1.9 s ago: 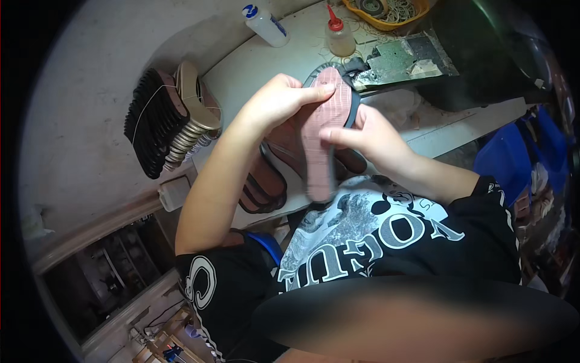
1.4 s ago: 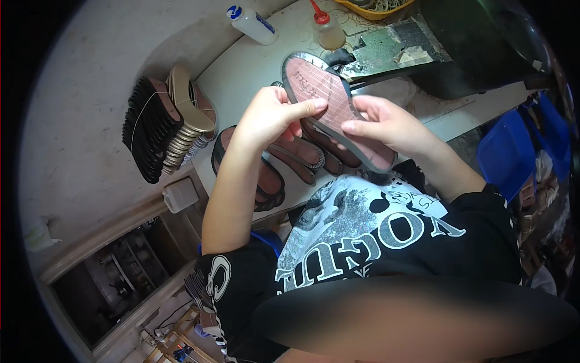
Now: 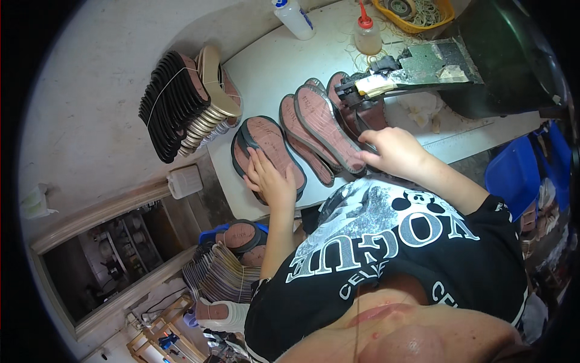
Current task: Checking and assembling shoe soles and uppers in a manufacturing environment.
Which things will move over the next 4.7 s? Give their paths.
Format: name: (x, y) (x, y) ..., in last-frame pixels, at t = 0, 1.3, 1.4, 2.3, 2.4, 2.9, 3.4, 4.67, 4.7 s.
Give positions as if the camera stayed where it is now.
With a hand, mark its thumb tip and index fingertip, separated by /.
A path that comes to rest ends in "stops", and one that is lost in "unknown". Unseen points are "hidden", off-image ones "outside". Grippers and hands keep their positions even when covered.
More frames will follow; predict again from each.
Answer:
pink insole with dark edging: (326, 127) hidden hidden (342, 137) stops
pink insole with dark edging and black stamp: (274, 152) (316, 129) (310, 128) (358, 144) (356, 144) (335, 119) (367, 100) (329, 81) (328, 81)
left hand: (290, 167)/(257, 152) (283, 155)/(283, 137) (263, 142)/(281, 117) (350, 108)/(359, 98) (349, 110)/(353, 97) (293, 92)/(300, 80) (335, 65)/(332, 58) (349, 79)/(338, 64) (349, 78)/(337, 62)
right hand: (361, 158)/(366, 140) (332, 158)/(332, 147) (332, 163)/(332, 148) (367, 162)/(354, 149) (368, 160)/(354, 150) (371, 153)/(367, 160) (396, 144)/(388, 157) (375, 80)/(352, 105) (375, 81)/(352, 105)

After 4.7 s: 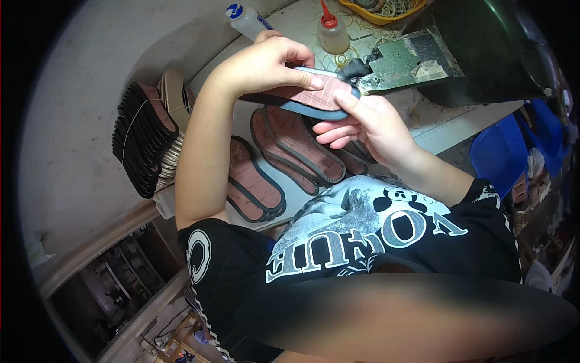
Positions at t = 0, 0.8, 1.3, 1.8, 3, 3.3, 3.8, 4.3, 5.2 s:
pink insole with dark edging and black stamp: (295, 94) (296, 135) (364, 143) (345, 114) (312, 83) (300, 91) (310, 133) (336, 126) (306, 136)
left hand: (317, 86)/(303, 70) (324, 94)/(312, 111) (343, 97)/(327, 131) (316, 69)/(295, 104) (316, 78)/(314, 57) (305, 87)/(293, 76) (317, 110)/(295, 131) (328, 106)/(324, 135) (273, 126)/(286, 142)
right hand: (344, 89)/(323, 115) (345, 80)/(326, 98) (364, 113)/(352, 124) (367, 144)/(353, 137) (337, 103)/(318, 119) (339, 93)/(321, 112) (341, 97)/(331, 122) (342, 143)/(335, 146) (345, 174)/(344, 184)

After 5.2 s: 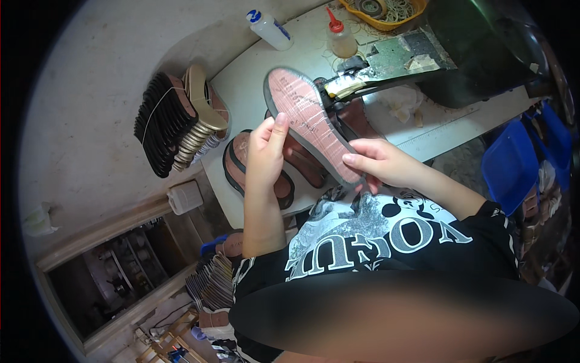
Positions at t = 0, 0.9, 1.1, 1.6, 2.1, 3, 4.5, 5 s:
pink insole with dark edging and black stamp: (312, 125) (301, 133) (329, 150) stops
pink insole with white 36 marking: (246, 156) (245, 162) (239, 169) (288, 148) (323, 154) (332, 112) (326, 124) (344, 108)
left hand: (282, 114)/(294, 131) (260, 177)/(234, 163) (249, 183)/(223, 172) (273, 166)/(233, 147) (306, 132)/(312, 113) (296, 72)/(297, 68) (296, 95)/(293, 93) (301, 75)/(302, 79)
right hand: (347, 162)/(347, 174) (334, 174)/(337, 165) (333, 182)/(338, 173) (314, 177)/(309, 166) (336, 141)/(319, 139) (361, 155)/(353, 156) (332, 123)/(344, 139) (360, 73)/(352, 100)

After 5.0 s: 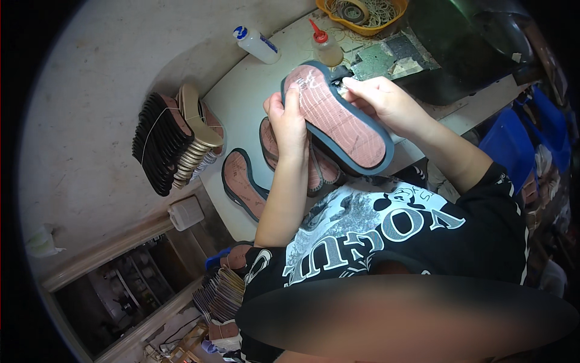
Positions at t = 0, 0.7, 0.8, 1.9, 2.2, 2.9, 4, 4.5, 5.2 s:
pink insole with white 36 marking: (333, 118) (327, 152) (325, 152) (337, 112) (330, 103) (307, 96) (295, 141) (347, 140) (324, 108)
left hand: (289, 88)/(291, 91) (286, 117)/(289, 100) (285, 119)/(287, 101) (296, 83)/(295, 83) (290, 76)/(294, 77) (319, 96)/(306, 80) (312, 102)/(306, 114) (325, 100)/(314, 133) (306, 75)/(300, 88)
right hand: (346, 83)/(340, 110) (330, 139)/(317, 143) (331, 141)/(321, 146) (369, 122)/(366, 130) (365, 137)/(359, 148) (330, 109)/(319, 119) (329, 91)/(320, 106) (342, 113)/(339, 123) (338, 130)/(332, 133)

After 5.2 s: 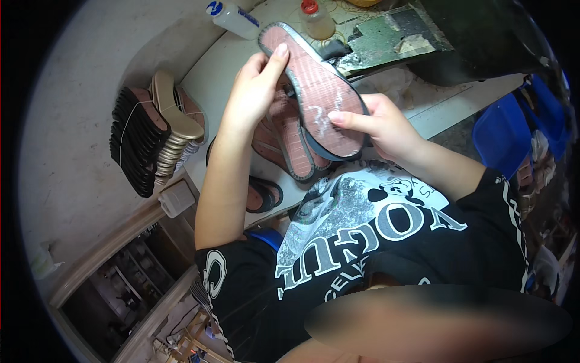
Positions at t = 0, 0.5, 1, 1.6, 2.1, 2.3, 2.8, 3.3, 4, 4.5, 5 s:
pink insole with white 36 marking: (315, 91) (305, 82) (298, 76) (288, 82) (276, 105) (288, 121) (325, 117) (326, 101) (280, 131) (277, 144) hidden
pink insole with dark edging and HENGLI print: (252, 194) (252, 194) (252, 194) (252, 194) (252, 194) (252, 194) (252, 194) (252, 194) (252, 194) (227, 171) (276, 130)
left hand: (293, 53)/(286, 67) (305, 70)/(300, 67) (312, 68)/(313, 51) (297, 65)/(281, 67) (296, 78)/(275, 86) (303, 83)/(286, 98) (311, 92)/(309, 112) (301, 82)/(292, 99) (258, 119)/(262, 96) (243, 169)/(211, 182) (263, 144)/(246, 124)
right hand: (334, 118)/(326, 120) (318, 127)/(312, 129) (323, 93)/(310, 111) (324, 88)/(308, 97) (328, 76)/(315, 89) (323, 82)/(314, 93) (327, 102)/(318, 101) (370, 126)/(362, 133) (317, 155)/(315, 145) (320, 191)/(311, 155) (293, 160)/(295, 142)

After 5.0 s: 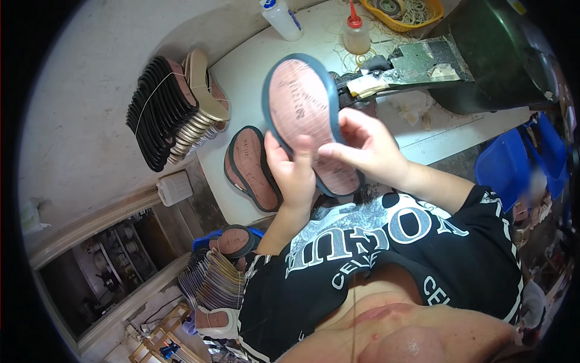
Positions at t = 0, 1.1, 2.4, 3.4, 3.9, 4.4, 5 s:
pink insole with dark edging and HENGLI print: (311, 125) (358, 110) (360, 107) (350, 82) (324, 78) (314, 105) (356, 141)
left hand: (298, 134)/(282, 114) (324, 76)/(317, 68) (327, 67)/(321, 65) (351, 80)/(359, 49) (337, 78)/(325, 60) (344, 86)/(319, 81) (359, 89)/(341, 114)
right hand: (324, 154)/(327, 139) (368, 87)/(361, 101) (369, 87)/(359, 102) (361, 101)/(349, 109) (367, 86)/(347, 98) (371, 83)/(355, 95) (371, 101)/(364, 116)

